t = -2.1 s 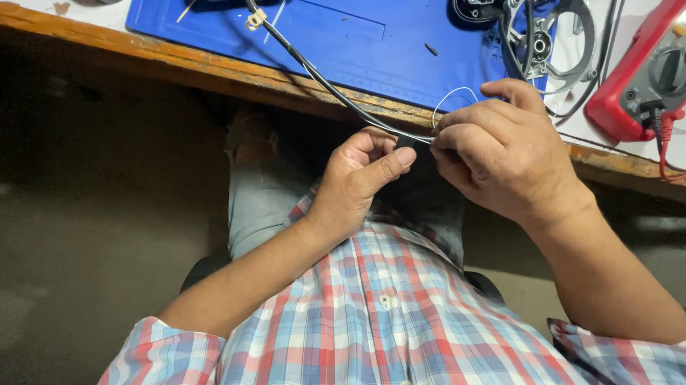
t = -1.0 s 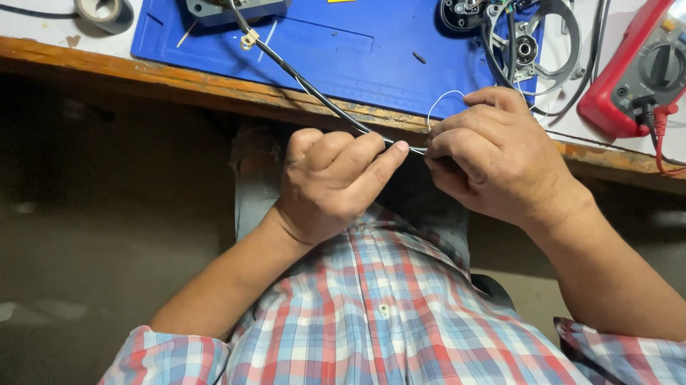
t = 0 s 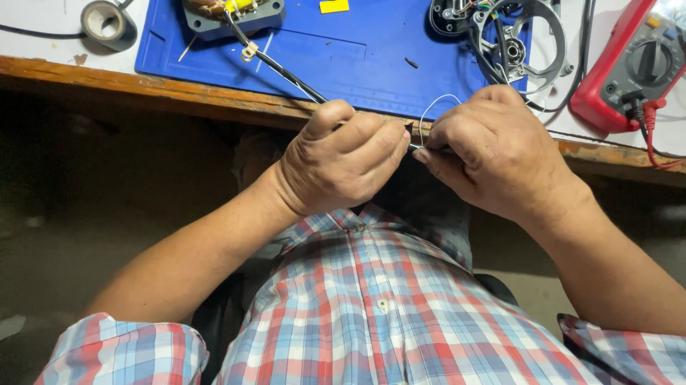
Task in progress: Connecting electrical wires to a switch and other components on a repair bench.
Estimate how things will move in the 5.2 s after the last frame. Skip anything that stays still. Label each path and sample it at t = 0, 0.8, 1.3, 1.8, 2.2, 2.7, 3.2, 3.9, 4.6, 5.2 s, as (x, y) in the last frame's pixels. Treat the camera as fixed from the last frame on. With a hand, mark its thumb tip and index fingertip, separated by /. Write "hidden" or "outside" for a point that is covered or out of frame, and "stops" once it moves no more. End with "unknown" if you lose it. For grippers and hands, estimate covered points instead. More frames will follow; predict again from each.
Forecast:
black sleeved motor cable: (316, 96) (287, 78) (285, 79) (288, 79) (316, 91) (314, 93) (310, 105) (395, 173) (385, 164) (303, 134)
thin white wire: (434, 102) (438, 101) (425, 155) (438, 102) (443, 104) (445, 104) (445, 103) (422, 128) (429, 127) (486, 134)
piece of black tape: (409, 129) (407, 140) (410, 136) (417, 134) (420, 141) hidden hidden hidden (375, 160) (375, 160)
black power cord: (564, 103) (564, 103) (564, 103) (564, 103) (564, 103) (564, 103) (564, 103) (473, 95) (543, 112) (543, 112)
round metal motor bracket: (518, 49) (518, 49) (518, 49) (518, 49) (518, 49) (518, 49) (518, 49) (518, 49) (522, 41) (528, 36)
black switch housing: (454, 16) (454, 16) (454, 16) (454, 16) (454, 16) (454, 16) (454, 16) (454, 16) outside outside
left hand: (403, 132)/(403, 141) (401, 128)/(395, 140) (397, 123)/(402, 132) (402, 132)/(406, 138) (413, 132)/(399, 145) (417, 111)/(394, 143) (401, 124)/(385, 154) (375, 154)/(373, 163) (464, 21)/(428, 18) (473, 131)/(443, 118)
right hand: (417, 148)/(443, 146) (420, 147)/(411, 133) (421, 126)/(430, 129) (425, 146)/(435, 138) (428, 141)/(441, 136) (426, 143)/(441, 144) (418, 165)/(428, 130) (498, 109)/(516, 99) (508, 114)/(525, 72) (503, 142)/(515, 134)

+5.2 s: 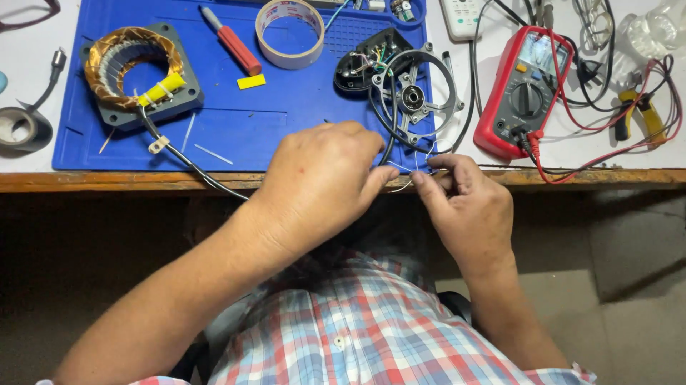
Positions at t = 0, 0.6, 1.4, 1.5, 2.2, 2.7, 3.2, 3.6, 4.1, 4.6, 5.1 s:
black sleeved motor cable: (236, 195) (257, 200) (259, 204) (259, 207) (263, 207) (263, 203) (320, 210) stops
thin white wire: (405, 171) (479, 137) (386, 128) (391, 130) (396, 115) (390, 124) (380, 147) (395, 144) (398, 142) stops
black power cord: (450, 150) (450, 150) (417, 137) (437, 103) (424, 9) (356, 20) (475, 55) (465, 70) (463, 81) (472, 85) (478, 86)
left hand: (391, 173)/(363, 164) (375, 185)/(357, 180) (378, 168)/(360, 178) (373, 169)/(357, 182) (356, 173)/(364, 179) (357, 175)/(368, 179) (362, 55)/(360, 46) (368, 49)/(376, 50) (378, 81)/(372, 77) (416, 51)/(415, 51) (416, 74)/(419, 63)
right hand: (422, 176)/(431, 167) (544, 92)/(527, 103) (425, 145)/(433, 131) (450, 109)/(458, 104) (435, 37)/(450, 25) (385, 55)/(397, 14) (441, 83)/(426, 71) (449, 94)/(439, 90) (458, 89)/(448, 88) (463, 87)/(463, 83) (468, 90)/(473, 89)

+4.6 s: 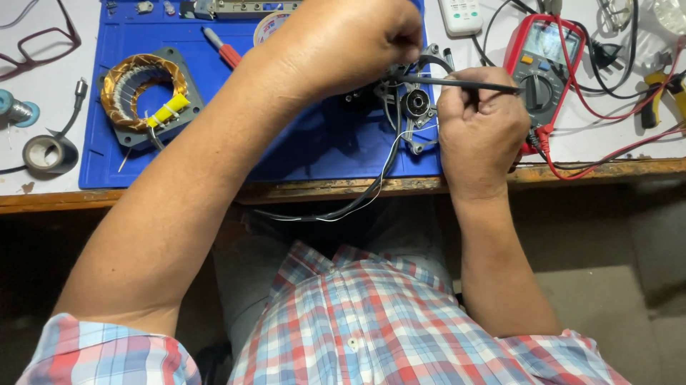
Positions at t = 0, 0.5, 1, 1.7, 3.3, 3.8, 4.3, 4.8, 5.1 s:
black sleeved motor cable: (322, 217) (322, 217) (322, 217) (269, 211) (324, 212) (322, 215) (327, 210) (355, 203) (348, 206)
thin white wire: (398, 139) (400, 141) (402, 141) (385, 91) hidden (373, 169) (331, 211) (370, 165) (371, 156)
black power cord: (466, 83) (473, 84) (476, 96) (461, 93) (450, 113) (456, 127) stops
round metal motor bracket: (417, 103) (419, 100) (419, 103) (422, 77) (415, 101) stops
left hand: (409, 53)/(409, 52) (413, 75)/(415, 64) (427, 89)/(437, 49) (411, 128)/(418, 127) unknown
right hand: (459, 85)/(459, 82) (466, 88)/(471, 87) (458, 85)/(464, 89) (453, 86)/(458, 87) (436, 159)/(432, 108) (335, 217)/(327, 200) (363, 198)/(360, 187) (370, 195)/(370, 183) (361, 192)/(349, 189)

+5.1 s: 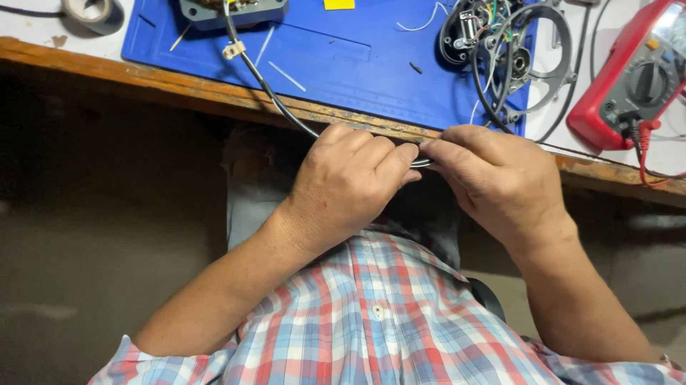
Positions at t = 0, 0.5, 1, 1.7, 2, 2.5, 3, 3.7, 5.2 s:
black sleeved motor cable: (419, 164) (420, 157) (411, 158) (326, 145) (329, 147) (329, 147) (328, 148) (327, 148) (309, 151)
thin white wire: (475, 110) (434, 152) (431, 151) (458, 144) (462, 139) (445, 147) (451, 142) (468, 136) (537, 152)
left hand: (422, 164)/(401, 158) (395, 146)/(392, 150) (397, 157)/(393, 149) (448, 147)/(425, 166) (435, 139)/(427, 164) (447, 162)/(434, 142) (447, 153)/(440, 138) (456, 146)/(452, 143) (445, 153)/(438, 152)
right hand: (439, 151)/(429, 144) (489, 136)/(460, 128) (474, 139)/(463, 131) (477, 131)/(474, 115) (463, 146)/(470, 127) (466, 136)/(465, 144) (468, 144)/(459, 119) (485, 134)/(483, 102) unknown

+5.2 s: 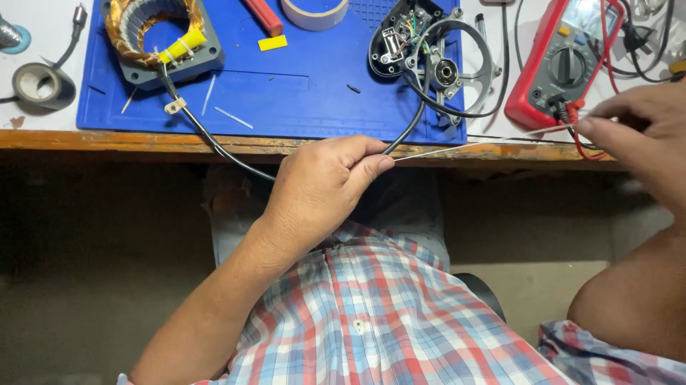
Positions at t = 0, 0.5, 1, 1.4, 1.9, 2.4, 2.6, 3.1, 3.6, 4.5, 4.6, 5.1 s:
black sleeved motor cable: (266, 176) (270, 180) (265, 179) (252, 186) (246, 182) (270, 184) (271, 185) (263, 198) (264, 193) (336, 203) (334, 203) (330, 203)
thin white wire: (472, 144) (453, 132) (448, 110) (408, 129) (443, 139) (401, 151) (406, 143) (484, 176) (398, 146) (378, 107) (411, 103) (419, 116)
left hand: (389, 159)/(387, 157) (389, 151)/(363, 171) (383, 164)/(362, 173) (376, 188)/(357, 189) (386, 165)/(392, 183) (386, 167)/(396, 165) (391, 166)/(399, 168) (382, 186)/(389, 149) (385, 170)/(395, 162) (371, 33)/(378, 35) outside/(413, 12) (436, 9)/(451, 28)

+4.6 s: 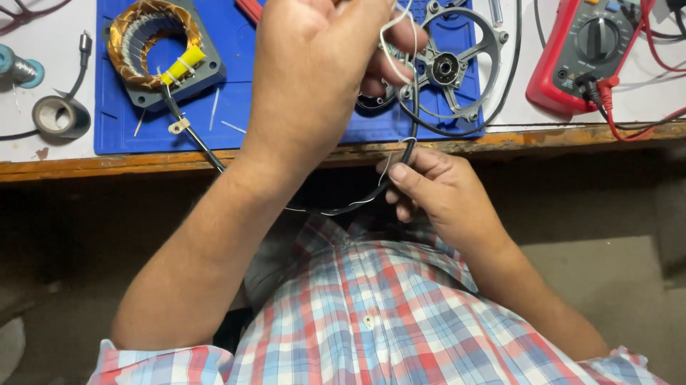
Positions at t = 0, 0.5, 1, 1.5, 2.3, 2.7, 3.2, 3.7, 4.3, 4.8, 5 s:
black sleeved motor cable: (343, 210) (340, 209) (344, 207) (344, 207) (344, 207) (344, 207) (344, 207) (344, 207) (344, 207) (272, 193) (287, 200)
thin white wire: (413, 107) (422, 119) (430, 109) (586, 138) (461, 160) (450, 143) (412, 143) (426, 87) (459, 116) (524, 147) (475, 147)
black power cord: (461, 134) (461, 134) (461, 134) (461, 134) (344, 53) outside outside outside (466, 49) stops
black switch housing: (375, 98) (375, 98) (375, 98) (375, 98) (375, 98) (375, 98) (375, 71) (421, 36) (406, 41) stops
left hand: outside/(408, 9) (432, 4)/(451, 21) (510, 21)/(511, 31) (545, 68)/(534, 74) outside outside (379, 59)/(349, 59) (415, 7)/(433, 1) (419, 70)/(406, 77) (440, 139)/(439, 97) (467, 171)/(476, 108)
right hand: (395, 170)/(385, 177) (393, 176)/(385, 182) (505, 140)/(506, 112) (595, 107)/(592, 80) (488, 102)/(479, 103) (481, 73)/(468, 83) (479, 86)/(473, 88) (476, 58)/(468, 60) (549, 75)/(538, 73) (671, 97)/(650, 83) (485, 136)/(483, 131)

